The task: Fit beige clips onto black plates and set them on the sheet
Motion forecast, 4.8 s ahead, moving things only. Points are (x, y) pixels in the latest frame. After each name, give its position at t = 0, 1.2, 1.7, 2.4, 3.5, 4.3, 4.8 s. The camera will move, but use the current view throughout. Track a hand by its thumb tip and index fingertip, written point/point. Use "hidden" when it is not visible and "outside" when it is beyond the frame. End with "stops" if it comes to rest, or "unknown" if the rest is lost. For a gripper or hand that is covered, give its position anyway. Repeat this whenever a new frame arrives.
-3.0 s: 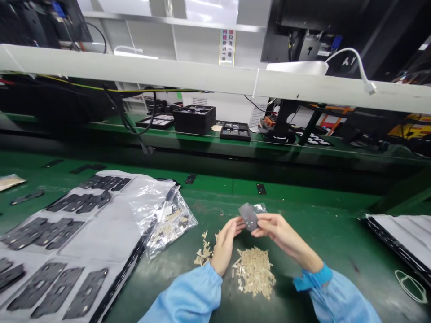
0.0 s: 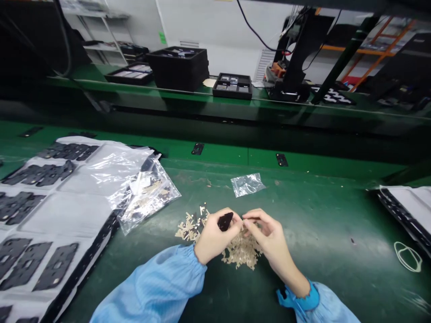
black plastic plate: (225, 221) (226, 227) (227, 227) (219, 217) (225, 226) (230, 229) (228, 225)
small beige clip: (242, 221) (242, 224) (243, 225) (236, 213) (244, 222) (259, 212) (255, 214)
left hand: (243, 222)/(242, 226) (239, 228)/(242, 234) (239, 229)/(241, 234) (233, 218)/(234, 217) (240, 225)/(244, 229) (235, 228)/(246, 229) (238, 222)/(242, 221)
right hand: (245, 223)/(243, 220) (247, 229)/(241, 229) (248, 230)/(242, 231) (255, 230)/(241, 231) (248, 226)/(243, 230) (262, 213)/(261, 215) (257, 215)/(256, 219)

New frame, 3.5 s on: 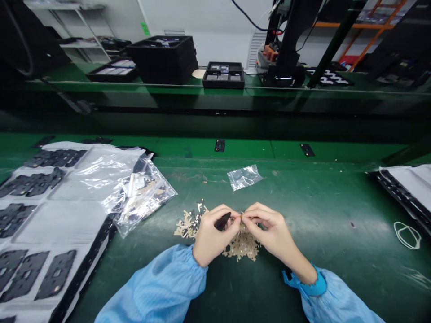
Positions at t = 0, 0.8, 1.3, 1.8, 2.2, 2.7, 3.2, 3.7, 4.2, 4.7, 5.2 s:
black plastic plate: (222, 221) (228, 223) (226, 219) (227, 228) (219, 215) (222, 218) (219, 198) (224, 201) stops
small beige clip: (241, 215) (256, 205) (252, 206) (244, 215) (244, 210) (245, 213) (233, 214) (234, 209) hidden hidden hidden
left hand: (237, 219)/(242, 222) (233, 222)/(244, 222) (236, 216)/(240, 214) (241, 222)/(248, 217) (238, 211)/(241, 208) (240, 215)/(242, 213) (223, 199)/(223, 194) (228, 204)/(226, 196) stops
right hand: (245, 220)/(241, 223) (259, 205)/(259, 207) (254, 207)/(254, 211) (245, 216)/(244, 218) (249, 211)/(245, 212) (247, 213)/(247, 214) (248, 214)/(238, 219) (250, 209)/(236, 209) (250, 210)/(236, 209) (251, 207)/(239, 211) (251, 206)/(239, 211)

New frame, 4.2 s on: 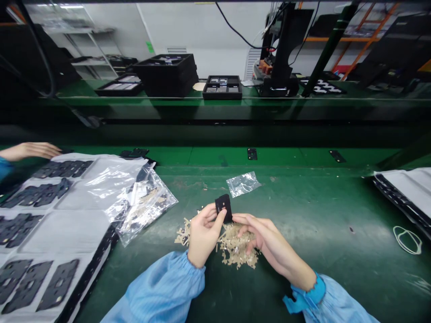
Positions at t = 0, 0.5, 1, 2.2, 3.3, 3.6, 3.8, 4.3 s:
black plastic plate: (224, 209) (224, 209) (224, 210) (233, 220) (236, 226) (238, 225) (241, 228) (240, 239)
left hand: (228, 211)/(226, 204) (227, 210)/(226, 204) (228, 210)/(226, 203) (235, 219)/(236, 209) (235, 226)/(239, 226) (237, 232)/(245, 229) (238, 236)/(250, 226) (238, 224)/(238, 222)
right hand: (247, 216)/(234, 215) (249, 213)/(237, 217) (249, 212)/(237, 218) (243, 225)/(239, 223) (251, 227)/(238, 225) (253, 233)/(239, 230) (248, 225)/(238, 229) (242, 230)/(238, 229)

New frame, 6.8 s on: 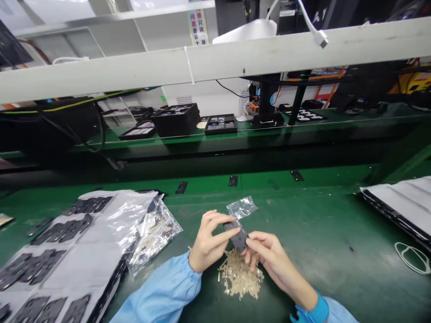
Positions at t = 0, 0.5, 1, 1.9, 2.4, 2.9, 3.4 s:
black plastic plate: (237, 235) (238, 242) (221, 270) (228, 256) (222, 209) (219, 182) (219, 182)
black plastic plate: (181, 188) (181, 188) (181, 188) (181, 188) (181, 188) (198, 183) (181, 181)
left hand: (225, 232)/(241, 228) (220, 237)/(228, 235) (235, 256)/(250, 275) (234, 252)/(243, 248) (222, 180)/(222, 178) (201, 186)/(196, 181) (189, 192)/(185, 186)
right hand: (246, 240)/(242, 249) (247, 237)/(242, 240) (239, 252)/(232, 244) (243, 241)/(239, 237) (249, 233)/(247, 231) (247, 234)/(244, 235) (247, 235)/(245, 235)

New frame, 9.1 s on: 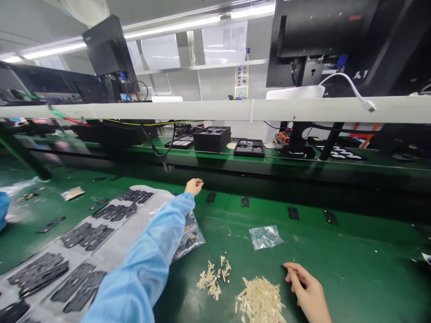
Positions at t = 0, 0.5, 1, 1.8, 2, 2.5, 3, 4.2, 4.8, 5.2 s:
black plastic plate: hidden (102, 289) (123, 285) (253, 280) (248, 274) (213, 257) (219, 251) (234, 273) (244, 281) (242, 284)
small beige clip: hidden hidden hidden hidden hidden hidden hidden (250, 273) (263, 279) (261, 286)
left hand: (205, 182)/(204, 180) (109, 265)/(103, 271) (123, 289)/(127, 288) (259, 297)/(252, 267) (249, 258)/(250, 241) (222, 257)/(222, 258) (227, 257)/(225, 256) (250, 267)/(246, 268) (265, 283)/(264, 292) (261, 290)/(260, 295)

